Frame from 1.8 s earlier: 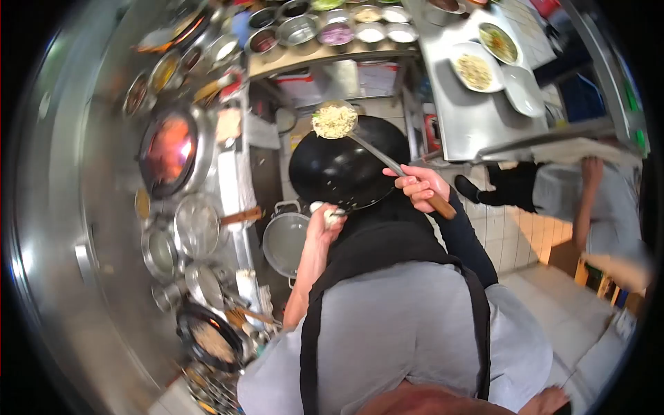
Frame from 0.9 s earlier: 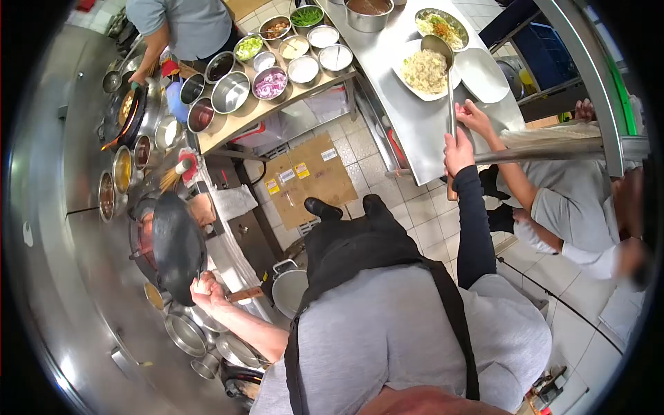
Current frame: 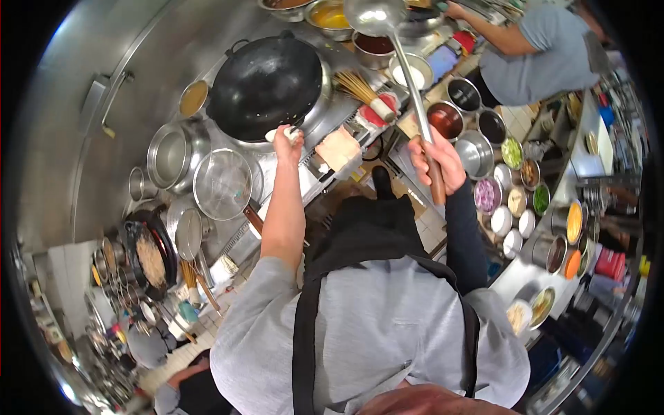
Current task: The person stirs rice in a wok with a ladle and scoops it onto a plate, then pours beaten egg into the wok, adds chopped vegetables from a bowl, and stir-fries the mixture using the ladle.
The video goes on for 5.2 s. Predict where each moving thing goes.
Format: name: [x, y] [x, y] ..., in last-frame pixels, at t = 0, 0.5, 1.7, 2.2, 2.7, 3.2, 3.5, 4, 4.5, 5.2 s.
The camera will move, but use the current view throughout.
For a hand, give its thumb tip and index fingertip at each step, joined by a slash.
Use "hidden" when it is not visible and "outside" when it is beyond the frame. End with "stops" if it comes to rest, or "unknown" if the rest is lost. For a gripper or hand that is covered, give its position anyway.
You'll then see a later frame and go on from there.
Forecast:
steel ladle with wooden handle: [409, 81] outside [334, 8] [351, 7] [318, 41] [496, 126] [569, 235] [582, 272] [583, 274] [592, 284]
white cloth: [282, 134] [302, 146] [277, 204] [273, 200] [274, 207] stops
left hand: [288, 125]/[290, 126] [292, 128]/[302, 131] [287, 202]/[265, 207] [284, 199]/[258, 205] [317, 134]/[302, 114] [327, 137]/[314, 121] [394, 194]/[393, 186] [385, 235]/[386, 237] [398, 248]/[393, 247] [529, 302]/[525, 294]
right hand: [427, 144]/[417, 127] [381, 45]/[383, 47] [354, 46]/[360, 46] [369, 37]/[372, 39] [352, 80]/[351, 82] [407, 165]/[405, 167] [500, 250]/[497, 251] [556, 267]/[552, 270] [567, 270]/[565, 267] [587, 286]/[584, 277]

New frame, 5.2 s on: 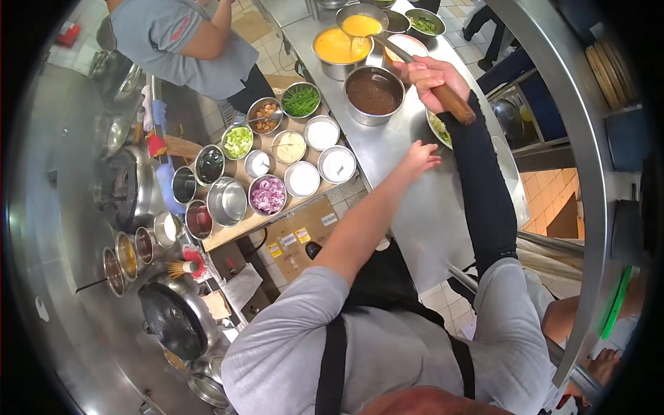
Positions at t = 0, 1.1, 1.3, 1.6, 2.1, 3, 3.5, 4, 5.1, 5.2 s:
steel ladle with wooden handle: [400, 55] [411, 61] [436, 99] [354, 253] [170, 376] [176, 338] [184, 339] [192, 339] stops
steel bowl of rice and chopped vegetables: [442, 127] [403, 163] [396, 131] [329, 162] [179, 343] [202, 394] [175, 323] [220, 256] [256, 202] [258, 201]
left hand: [434, 146]/[426, 142] [389, 190]/[394, 181] [392, 155]/[397, 143] [335, 182]/[340, 165] [200, 344]/[197, 335] [228, 397]/[226, 392] [196, 342]/[193, 332] [223, 285]/[228, 274] [249, 234]/[255, 228] [252, 231]/[258, 223]
right hand: [419, 56]/[398, 62] [442, 71]/[413, 75] [472, 119]/[440, 120] [417, 274]/[380, 275] [184, 351]/[189, 362] [201, 331]/[192, 321] [249, 275]/[251, 272] [337, 164]/[341, 161] [366, 166]/[360, 165] [368, 167]/[361, 165]

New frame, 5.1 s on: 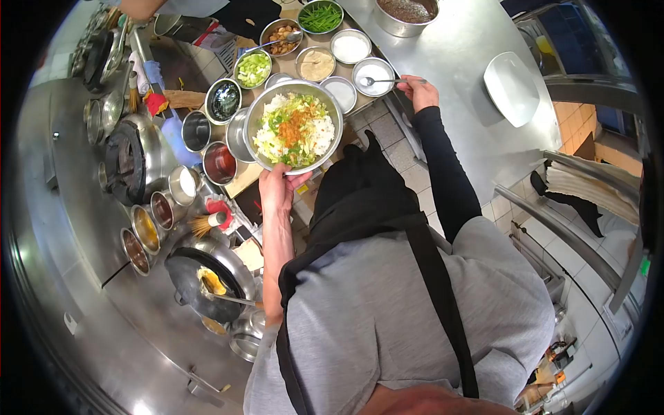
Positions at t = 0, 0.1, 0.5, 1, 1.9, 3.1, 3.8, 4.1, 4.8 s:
steel ladle with wooden handle: [232, 300] [232, 300] [232, 300] [232, 300] [232, 300] hidden [219, 306] [211, 291] [192, 293]
steel bowl of rice and chopped vegetables: [293, 127] [296, 124] [317, 133] [292, 141] [285, 148] [219, 320] [297, 353] [287, 354] [278, 358]
small metal seasoning spoon: [382, 81] [383, 81] [352, 49] [356, 53] [325, 72] hidden hidden hidden hidden
left hand: [287, 165]/[292, 158] [291, 161]/[295, 152] [305, 170]/[310, 159] [288, 179]/[293, 170] [283, 188]/[287, 177] [246, 327]/[241, 319] [312, 350]/[310, 348] [302, 351]/[300, 348] [293, 357]/[291, 353]
right hand: [410, 78]/[402, 78] [415, 78]/[406, 77] [360, 53]/[358, 51] [374, 50]/[369, 49] [334, 69]/[332, 69] [269, 288]/[262, 280] [227, 306]/[229, 304] [227, 290]/[227, 288] [206, 293]/[206, 289]

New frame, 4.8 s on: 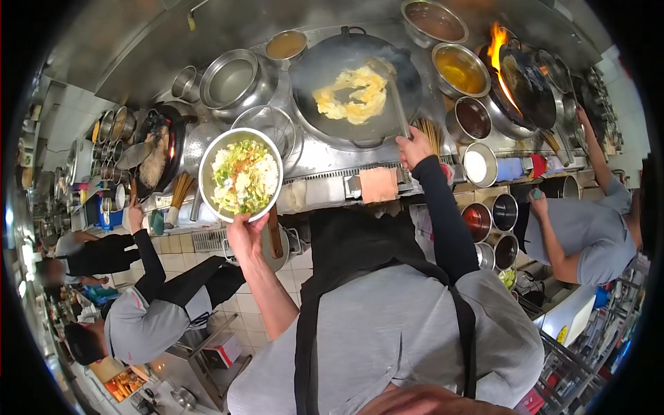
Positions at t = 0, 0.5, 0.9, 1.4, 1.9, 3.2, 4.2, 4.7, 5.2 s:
steel ladle with wooden handle: [398, 106] [417, 109] [410, 112] [408, 120] [396, 107] [390, 118] [409, 121] [398, 119] [399, 126]
steel bowl of rice and chopped vegetables: [241, 175] [250, 186] [263, 195] [268, 189] [257, 156] [247, 137] [311, 66] [355, 51] [287, 76]
left hand: [246, 213]/[244, 201] [260, 226]/[256, 214] [274, 235]/[268, 222] [276, 228]/[271, 216] [260, 194]/[259, 183] [243, 171]/[245, 162] [291, 82]/[290, 75] [338, 71]/[326, 50] [279, 107]/[281, 102]
right hand: [396, 138]/[395, 134] [403, 148]/[405, 147] [403, 147]/[402, 145] [412, 158]/[409, 148] [397, 151]/[397, 147] [381, 157]/[385, 155] [401, 179]/[405, 165] [397, 168]/[406, 153] [406, 168]/[411, 151]

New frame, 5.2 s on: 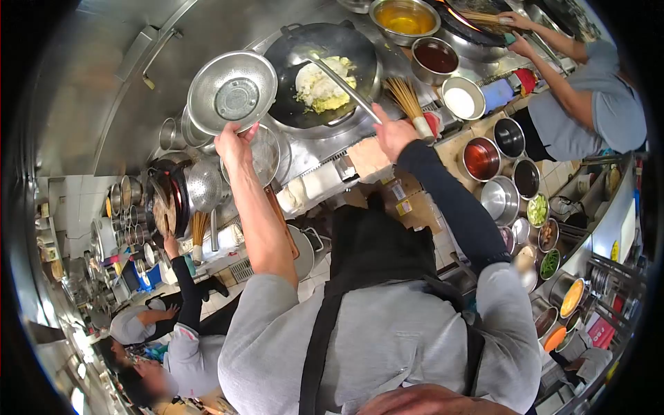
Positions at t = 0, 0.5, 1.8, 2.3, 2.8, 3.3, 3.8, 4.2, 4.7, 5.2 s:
black wok: [321, 76] [321, 76] [321, 76] [321, 76] [312, 76] [315, 75] [311, 79] [315, 86] [321, 95] [312, 76]
steel ladle with wooden handle: [351, 91] [470, 212] [334, 102] [324, 99] [302, 65] [324, 91] [331, 86] [358, 106] [370, 99] [327, 32]
steel bowl of rice and chopped vegetables: [232, 93] [476, 237] hidden hidden hidden hidden hidden hidden hidden hidden
folded pink cloth: [367, 157] [367, 157] [365, 151] [349, 168] [341, 124] [342, 119] [354, 119] [346, 121] [352, 135] [344, 122]
left hand: [237, 121]/[238, 116] [447, 248]/[447, 239] [376, 163]/[376, 152] [338, 164]/[343, 155] [342, 136]/[339, 116] [354, 126]/[347, 111] [361, 125]/[361, 122] [352, 125]/[350, 130] [356, 132]/[350, 140] [349, 117]/[342, 123]
right hand: [377, 127]/[378, 110] [424, 315]/[416, 301] [377, 135]/[376, 118] [374, 123]/[367, 125] [356, 92]/[349, 96] [366, 111]/[359, 112] [375, 99]/[369, 104] [435, 117]/[421, 107] [439, 123]/[429, 111] [401, 87]/[395, 71]

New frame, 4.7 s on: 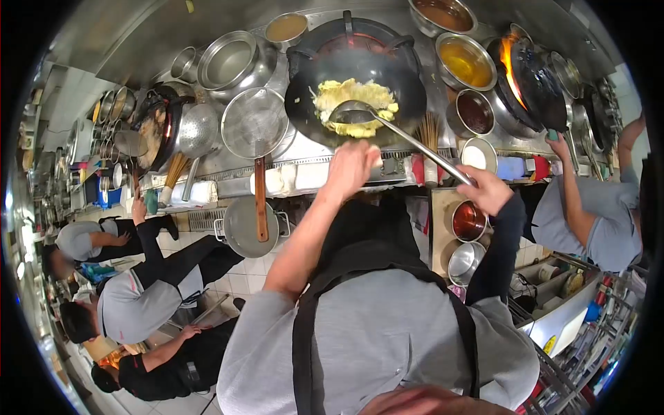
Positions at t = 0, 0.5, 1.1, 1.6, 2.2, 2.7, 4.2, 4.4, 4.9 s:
black wok: [355, 98] [355, 75] stops
steel ladle with wooden handle: [413, 143] [423, 73] [376, 85] [399, 100] [369, 90] [389, 97] [401, 96] [394, 94] [385, 122]
folded pink cloth: [371, 156] [367, 138] stops
left hand: [376, 156]/[367, 159] [374, 135]/[364, 137] [392, 215]/[391, 207] [405, 190]/[404, 185] [407, 183]/[405, 177] [408, 184]/[406, 177] [404, 185]/[402, 178] [401, 193]/[400, 187] [359, 200]/[355, 197]
right hand: [457, 187]/[452, 170] [446, 147]/[446, 126] [393, 110]/[389, 109] [418, 142]/[411, 136] [392, 123]/[383, 120] [405, 136]/[399, 132] [418, 126]/[410, 122] [406, 121]/[405, 113] [427, 155]/[420, 133]

